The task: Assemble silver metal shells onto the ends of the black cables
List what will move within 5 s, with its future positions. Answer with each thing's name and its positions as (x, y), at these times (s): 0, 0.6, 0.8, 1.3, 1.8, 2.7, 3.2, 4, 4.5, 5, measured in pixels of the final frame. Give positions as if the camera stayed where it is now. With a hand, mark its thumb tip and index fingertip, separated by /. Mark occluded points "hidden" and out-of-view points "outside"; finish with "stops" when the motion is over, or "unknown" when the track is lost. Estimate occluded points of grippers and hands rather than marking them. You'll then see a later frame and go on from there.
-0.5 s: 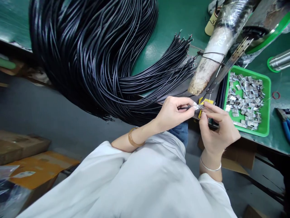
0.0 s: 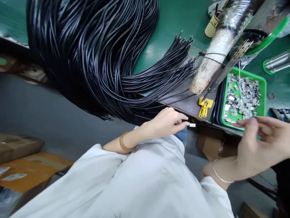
black cable with connector end: (185, 122) (189, 127) (188, 113) (185, 112) (188, 109) (187, 104) (187, 103) (186, 105) (186, 107) (187, 104)
silver metal shell: (193, 125) (202, 134) (201, 116) (202, 111) (200, 111) (200, 106) (201, 103) (200, 106) (201, 108) (202, 104)
silver metal shell: hidden hidden (250, 116) (204, 109) (210, 107) (204, 105) (205, 102) (203, 105) (202, 107) (203, 104)
left hand: (187, 123)/(184, 127) (195, 129)/(197, 130) (198, 121)/(199, 121) (202, 116)/(198, 115) (203, 111)/(197, 113) (198, 106)/(197, 110) (199, 104)/(199, 106) (197, 106)/(197, 109) (199, 108)/(197, 111) (198, 105)/(196, 108)

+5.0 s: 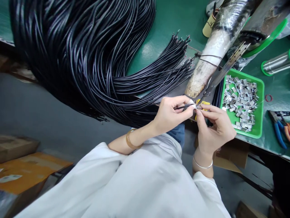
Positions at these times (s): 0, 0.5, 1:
black cable with connector end: (182, 107) (182, 111) (180, 115)
silver metal shell: (198, 108) (198, 113) (195, 118)
silver metal shell: (198, 107) (198, 113) (196, 118)
left hand: (194, 108)/(192, 111) (193, 113)/(190, 116) (194, 123)/(194, 123)
right hand: (197, 110)/(199, 113) (198, 116)/(200, 119) (199, 116)/(200, 117)

